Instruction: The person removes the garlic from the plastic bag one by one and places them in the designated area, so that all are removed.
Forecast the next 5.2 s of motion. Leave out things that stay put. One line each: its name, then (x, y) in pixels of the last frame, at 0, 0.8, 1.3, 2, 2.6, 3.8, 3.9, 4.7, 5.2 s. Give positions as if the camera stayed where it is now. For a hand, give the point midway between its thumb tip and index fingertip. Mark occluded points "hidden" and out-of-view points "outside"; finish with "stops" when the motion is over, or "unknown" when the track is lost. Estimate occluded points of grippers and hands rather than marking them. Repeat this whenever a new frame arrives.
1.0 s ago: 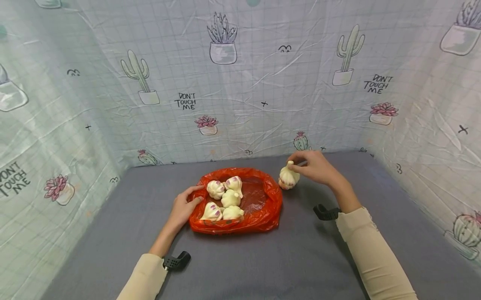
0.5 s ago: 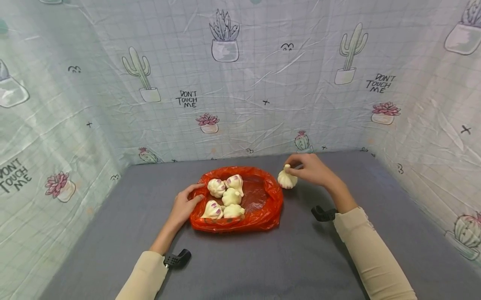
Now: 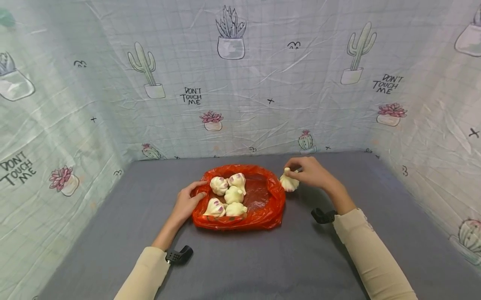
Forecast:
white garlic bulb: (289, 181) (291, 180) (294, 178) (302, 173) (311, 172) (317, 175) (317, 175) (318, 183) (318, 183)
right hand: (284, 173) (285, 172) (289, 170) (298, 165) (308, 162) (315, 165) (315, 165) (314, 165) (312, 161)

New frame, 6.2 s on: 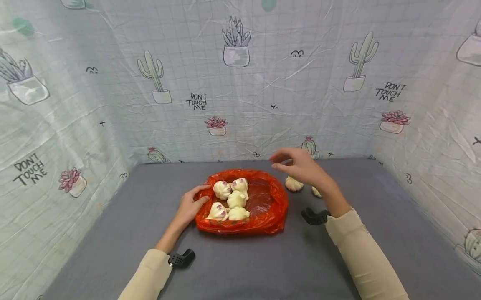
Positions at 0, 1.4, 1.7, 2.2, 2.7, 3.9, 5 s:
white garlic bulb: (237, 199) (237, 199) (232, 199) (230, 200) (231, 200) (251, 179) (284, 175)
right hand: (270, 164) (234, 199) (229, 198) (226, 202) (222, 204) (242, 181) (278, 175)

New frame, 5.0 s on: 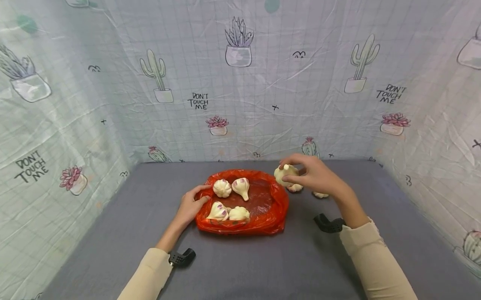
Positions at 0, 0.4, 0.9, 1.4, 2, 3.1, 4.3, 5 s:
white garlic bulb: (285, 175) (288, 176) (289, 175) (294, 174) (300, 173) (303, 173) (301, 177) (294, 194)
right hand: (279, 175) (283, 175) (284, 175) (290, 173) (295, 171) (298, 171) (295, 176) (284, 191)

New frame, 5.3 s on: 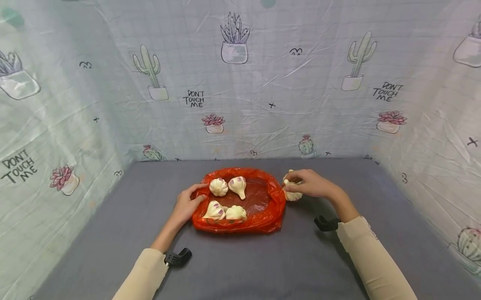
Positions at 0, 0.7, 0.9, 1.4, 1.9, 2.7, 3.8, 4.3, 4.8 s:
white garlic bulb: (292, 191) (299, 185) (306, 180) (329, 171) (342, 176) (342, 182) stops
right hand: (283, 188) (292, 181) (299, 175) (325, 164) (336, 171) (337, 178) (337, 178) (329, 162) (291, 162)

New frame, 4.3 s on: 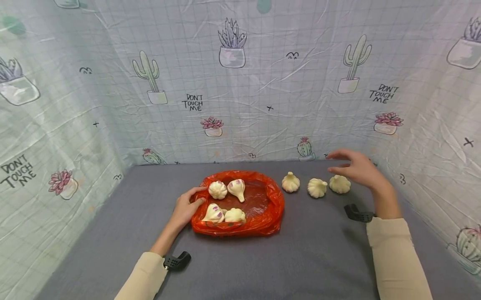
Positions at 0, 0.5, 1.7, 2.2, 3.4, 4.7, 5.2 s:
right hand: (326, 164) (289, 164) (235, 192) (236, 194) (238, 192) (235, 195) (232, 188)

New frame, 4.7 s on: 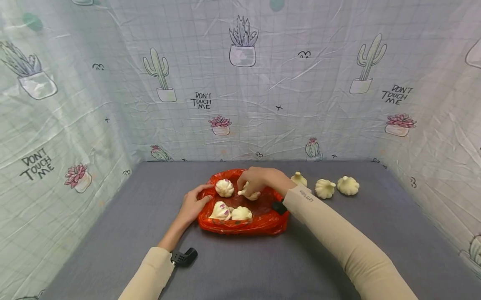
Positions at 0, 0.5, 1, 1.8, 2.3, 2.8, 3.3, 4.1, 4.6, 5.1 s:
purple-streaked garlic bulb: (251, 191) (251, 184) (256, 178) (269, 182) (270, 189) (272, 192) (272, 193) (269, 195) (268, 199) (261, 205)
right hand: (243, 195) (240, 188) (246, 181) (260, 185) (261, 189) (262, 193) (262, 194) (260, 195) (259, 200) (256, 205)

